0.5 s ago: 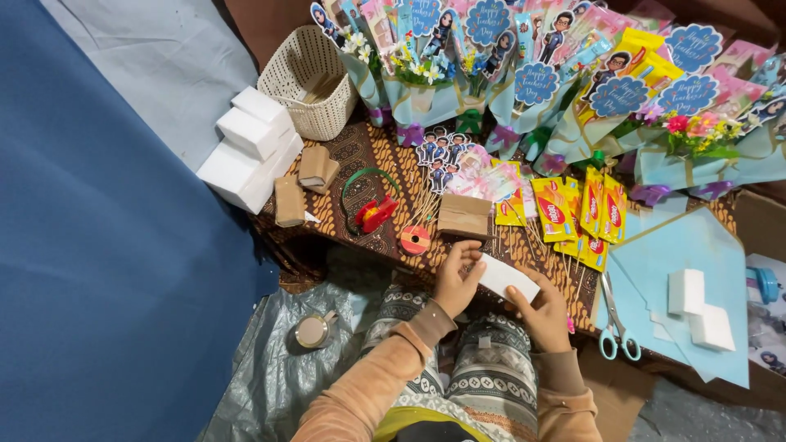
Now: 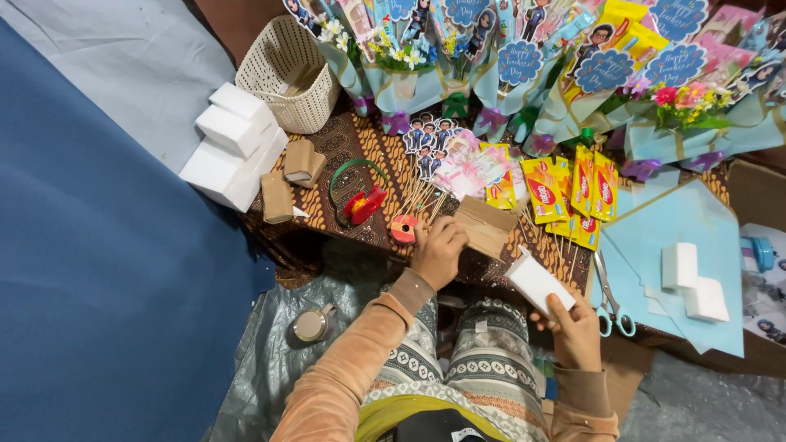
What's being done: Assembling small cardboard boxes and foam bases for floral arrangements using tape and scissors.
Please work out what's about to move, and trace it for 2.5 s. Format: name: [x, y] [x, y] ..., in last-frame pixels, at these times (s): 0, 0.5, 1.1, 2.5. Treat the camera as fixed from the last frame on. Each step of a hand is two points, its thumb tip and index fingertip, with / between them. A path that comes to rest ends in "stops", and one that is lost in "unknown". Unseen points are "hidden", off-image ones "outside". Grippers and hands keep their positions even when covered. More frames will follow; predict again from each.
white foam block: [539, 284] [492, 283] [578, 291] [469, 260]
folded brown cardboard piece: [485, 226] [474, 255] [465, 230] [469, 249]
left hand: [459, 240]/[465, 242] [446, 272]/[453, 273] [432, 238]/[432, 235] [446, 273]/[444, 257]
right hand: [554, 296]/[553, 283] [510, 283]/[514, 271] [599, 301]/[586, 290] [481, 257]/[487, 250]

